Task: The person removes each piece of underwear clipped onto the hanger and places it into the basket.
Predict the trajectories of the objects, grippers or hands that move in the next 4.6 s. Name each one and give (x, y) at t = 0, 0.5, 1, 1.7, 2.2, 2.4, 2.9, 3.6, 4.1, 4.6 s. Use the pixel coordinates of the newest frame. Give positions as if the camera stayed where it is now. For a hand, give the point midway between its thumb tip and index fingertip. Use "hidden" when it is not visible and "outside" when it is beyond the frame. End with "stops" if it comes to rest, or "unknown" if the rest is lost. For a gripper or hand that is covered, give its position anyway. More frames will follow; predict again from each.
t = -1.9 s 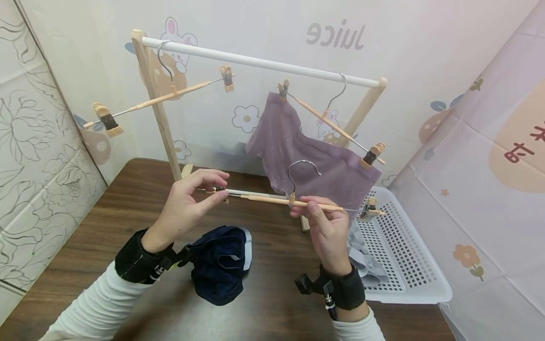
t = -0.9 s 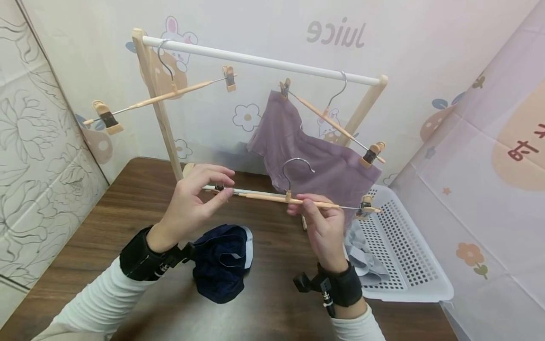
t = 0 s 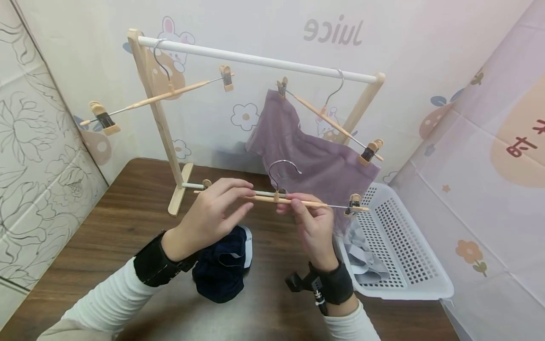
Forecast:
wooden clip hanger: (277, 200) (274, 199) (276, 196) (271, 194) (272, 194) (272, 194) (272, 194) (275, 195) (276, 195) (268, 193)
navy underwear: (221, 265) (221, 265) (221, 265) (221, 265) (221, 265) (221, 265) (228, 259) (234, 258) (231, 261) (229, 261)
left hand: (261, 202) (265, 200) (265, 195) (260, 192) (260, 191) (261, 191) (261, 191) (265, 192) (265, 192) (258, 190)
right hand: (298, 198) (296, 196) (298, 196) (266, 203) (235, 226) (239, 231) (265, 237) (247, 234) (235, 236) (236, 239)

